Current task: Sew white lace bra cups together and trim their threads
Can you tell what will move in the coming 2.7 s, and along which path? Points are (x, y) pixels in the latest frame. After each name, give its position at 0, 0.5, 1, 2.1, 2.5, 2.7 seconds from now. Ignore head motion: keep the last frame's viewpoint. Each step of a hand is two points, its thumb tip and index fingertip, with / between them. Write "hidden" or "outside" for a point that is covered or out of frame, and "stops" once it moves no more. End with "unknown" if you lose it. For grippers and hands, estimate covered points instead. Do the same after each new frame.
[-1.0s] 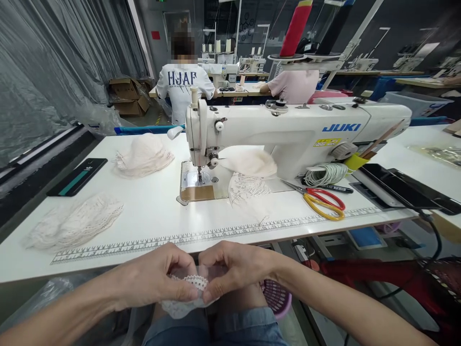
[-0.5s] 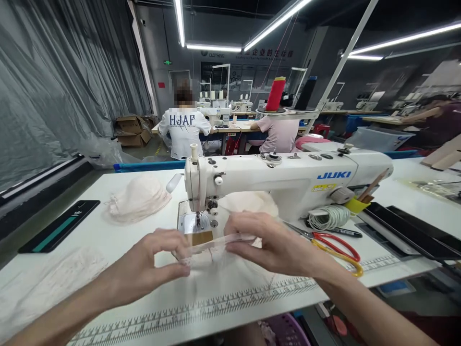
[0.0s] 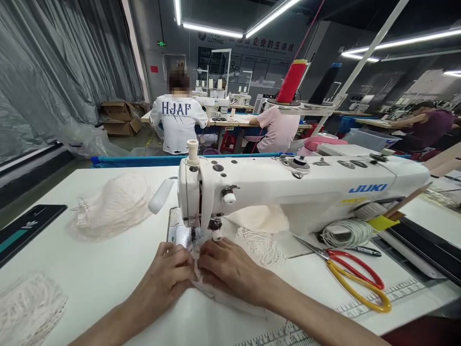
white lace bra cup with sheer lining: (205, 276) (204, 258) (201, 250) (198, 238) (196, 240) (190, 273)
left hand: (194, 271)/(196, 285) (179, 252)/(197, 250) (179, 244)/(197, 241) (178, 241)/(192, 245) (165, 246)/(187, 241) (168, 314)/(182, 264)
right hand: (202, 272)/(202, 270) (209, 240)/(213, 243) (207, 247)/(208, 247) (197, 283)/(202, 252) (203, 247)/(202, 251) (202, 298)/(197, 302)

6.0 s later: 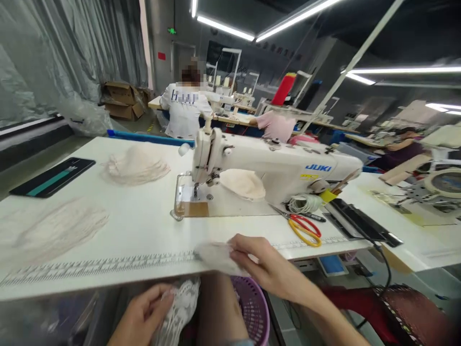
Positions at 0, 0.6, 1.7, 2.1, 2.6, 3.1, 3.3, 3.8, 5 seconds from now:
right hand: (233, 252)/(231, 260) (182, 335)/(184, 328) outside/(145, 336) outside outside outside outside outside outside

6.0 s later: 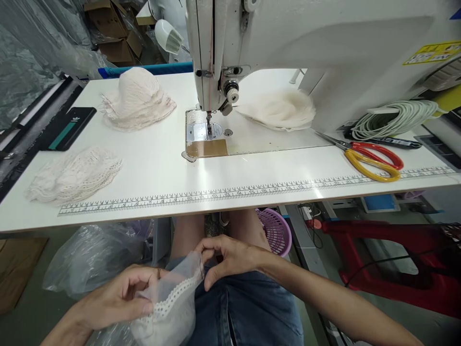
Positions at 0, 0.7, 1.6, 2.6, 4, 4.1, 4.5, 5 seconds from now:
white lace bra cup with sheer lining: (170, 306) (166, 297) (170, 303) (179, 292) (183, 283) (185, 282) (180, 287) (183, 286)
left hand: (154, 306)/(151, 310) (153, 299)/(146, 308) (168, 300)/(165, 309) (177, 299)/(182, 301) (184, 289)/(174, 297) (185, 290)/(177, 297) (185, 289)/(180, 297) (181, 285)/(179, 299)
right hand: (207, 295)/(194, 267) (197, 283)/(198, 275) (192, 296)/(184, 291) (201, 294)/(198, 287) (200, 292)/(203, 287) (202, 292)/(204, 287) (193, 299)/(195, 289) (193, 296)/(195, 288)

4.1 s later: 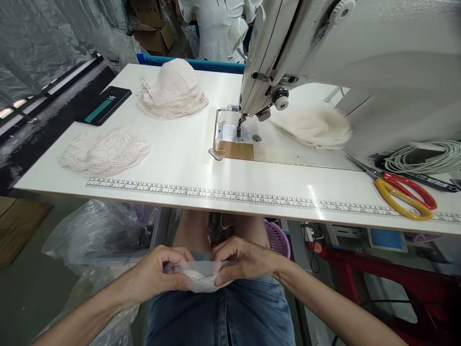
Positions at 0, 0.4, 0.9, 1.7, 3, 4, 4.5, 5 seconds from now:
white lace bra cup with sheer lining: (199, 276) (193, 280) (195, 280) (197, 280) (194, 281) (199, 280) (196, 284) (197, 286)
left hand: (200, 284)/(188, 289) (198, 283)/(189, 289) (196, 279)/(188, 291) (189, 290)/(191, 287) (192, 277)/(191, 293) (193, 295)/(200, 292) (198, 292)/(199, 296) (196, 291)/(195, 299)
right hand: (218, 290)/(216, 285) (208, 295)/(206, 285) (208, 292)/(206, 284) (211, 285)/(213, 282) (209, 288)/(207, 279) (211, 284)/(210, 280) (207, 290)/(206, 285) (214, 289)/(208, 284)

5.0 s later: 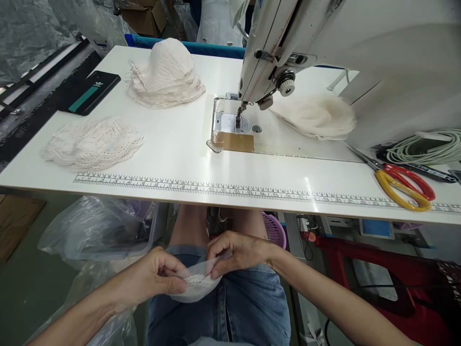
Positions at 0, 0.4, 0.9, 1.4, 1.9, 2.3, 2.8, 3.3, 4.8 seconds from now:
white lace bra cup with sheer lining: (196, 282) (193, 278) (194, 273) (194, 274) (189, 281) (188, 246) (190, 260) (193, 263) (233, 181)
left hand: (195, 287)/(194, 294) (195, 285)/(196, 285) (191, 287)/(190, 286) (194, 284)/(194, 283) (194, 277)/(182, 282) (177, 271)/(185, 272) (177, 286)/(185, 282) (175, 265)/(188, 261) (209, 194)/(218, 199)
right hand: (213, 285)/(207, 279) (205, 279)/(204, 275) (206, 276)/(206, 272) (208, 278)/(205, 273) (203, 258)/(202, 264) (202, 279)/(202, 256) (215, 255)/(212, 264) (211, 256)/(206, 260) (239, 201)/(246, 202)

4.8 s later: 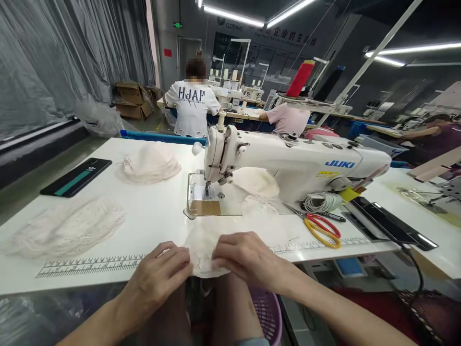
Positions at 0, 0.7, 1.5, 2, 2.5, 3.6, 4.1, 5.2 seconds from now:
white lace bra cup with sheer lining: (205, 247) (201, 245) (205, 242) (218, 245) (215, 220) (217, 197) (216, 193) (216, 197)
left hand: (187, 263)/(195, 266) (187, 267)/(194, 259) (184, 269)/(195, 258) (195, 270)/(199, 258) (205, 225)/(206, 221) (207, 197)/(213, 200) (208, 197)/(212, 202) (208, 200)/(215, 199)
right hand: (211, 266)/(217, 265) (212, 258)/(214, 267) (209, 258)/(208, 260) (246, 272)/(256, 282) (214, 219)/(217, 209) (214, 208)/(214, 205) (221, 203)/(216, 208) (212, 219)/(214, 200)

